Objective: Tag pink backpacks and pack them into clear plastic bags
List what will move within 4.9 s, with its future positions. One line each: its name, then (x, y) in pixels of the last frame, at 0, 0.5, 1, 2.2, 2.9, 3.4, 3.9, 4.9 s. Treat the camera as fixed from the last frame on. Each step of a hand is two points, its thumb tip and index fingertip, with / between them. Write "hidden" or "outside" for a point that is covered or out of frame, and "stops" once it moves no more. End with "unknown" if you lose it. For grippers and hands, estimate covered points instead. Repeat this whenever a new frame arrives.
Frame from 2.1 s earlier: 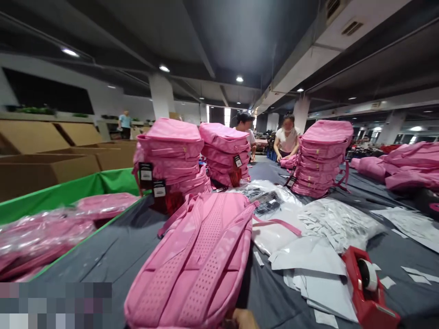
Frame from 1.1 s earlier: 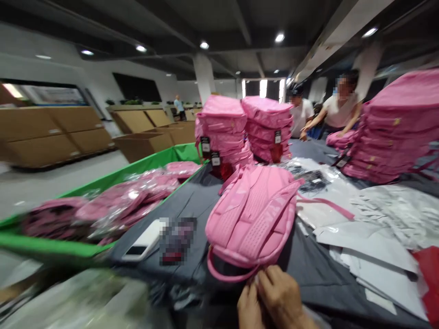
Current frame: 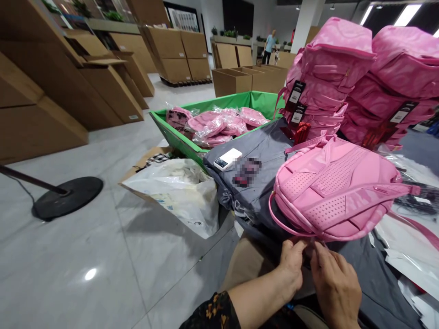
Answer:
small translucent white plastic wrap: hidden hidden (313, 276) (318, 279) (318, 286) (323, 289) (329, 292) (327, 290)
left hand: (310, 238)/(307, 241) (314, 243)/(309, 240) (316, 242)/(311, 239) (325, 250)/(326, 246) (318, 257)/(308, 248) unknown
right hand: (314, 253)/(313, 241) (320, 262)/(315, 246) (320, 244)/(322, 244) (325, 247)/(320, 255) outside unknown

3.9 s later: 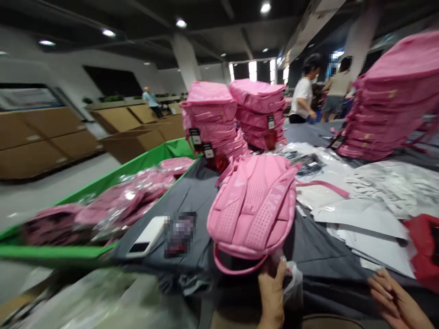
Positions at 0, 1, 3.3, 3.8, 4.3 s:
pink backpack: (254, 206) (254, 206) (269, 201) (253, 203) (253, 201)
left hand: (284, 258)/(278, 253) (275, 256)/(274, 248) (227, 173)/(225, 174) unknown
right hand: (365, 263)/(368, 281) (281, 254)/(285, 262) unknown

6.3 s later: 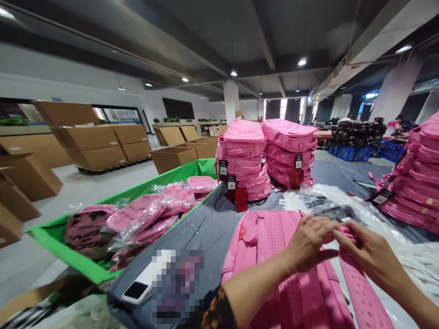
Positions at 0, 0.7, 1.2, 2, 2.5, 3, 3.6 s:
pink backpack: (285, 283) (275, 280) (270, 258) outside (271, 283) (268, 275) (268, 292)
right hand: (335, 231)/(340, 236) (281, 226)/(282, 216) (283, 227)/(282, 215) (290, 254)/(287, 246) (279, 240)/(284, 232) (283, 226)/(286, 223) (273, 266)/(271, 259)

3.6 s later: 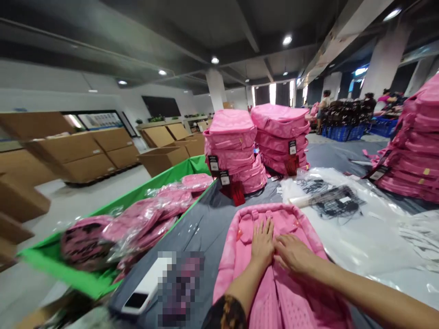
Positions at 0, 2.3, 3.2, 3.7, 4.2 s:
pink backpack: (274, 279) (286, 291) stops
large clear plastic bag: (350, 219) (350, 219) (333, 222) (310, 237) (314, 249)
left hand: (275, 235)/(274, 221) (279, 269)/(274, 246) (311, 288)/(302, 264) (278, 290)/(266, 282) (268, 287)/(281, 265)
right hand: (277, 254)/(274, 247) (336, 238)/(341, 238) (303, 231)/(312, 244) (272, 261)/(290, 267) (329, 280)/(327, 275)

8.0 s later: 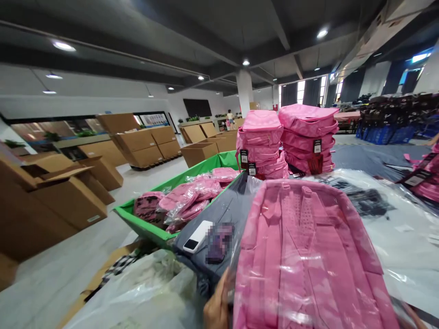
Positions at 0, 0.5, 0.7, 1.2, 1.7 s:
pink backpack: (305, 265) (305, 288) (306, 282) (289, 231) (288, 232)
large clear plastic bag: (309, 270) (309, 293) (309, 287) (295, 252) (290, 255)
left hand: (230, 282)/(232, 269) (241, 299)/(238, 290) (247, 282)/(243, 275) (226, 284)/(226, 282) outside

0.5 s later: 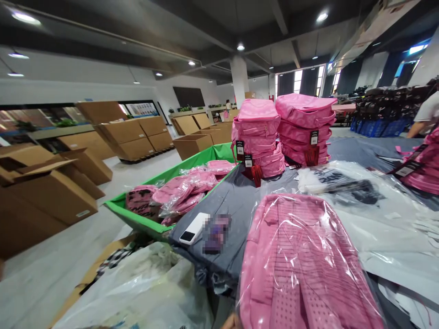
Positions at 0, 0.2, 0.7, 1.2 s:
pink backpack: (298, 270) (300, 265) (285, 219) (284, 220)
large clear plastic bag: (302, 274) (303, 269) (290, 238) (285, 241)
small translucent white plastic wrap: hidden hidden (326, 321) outside
left hand: (238, 282)/(235, 274) (244, 267)/(240, 260) (223, 269)/(223, 267) (318, 307)/(326, 323)

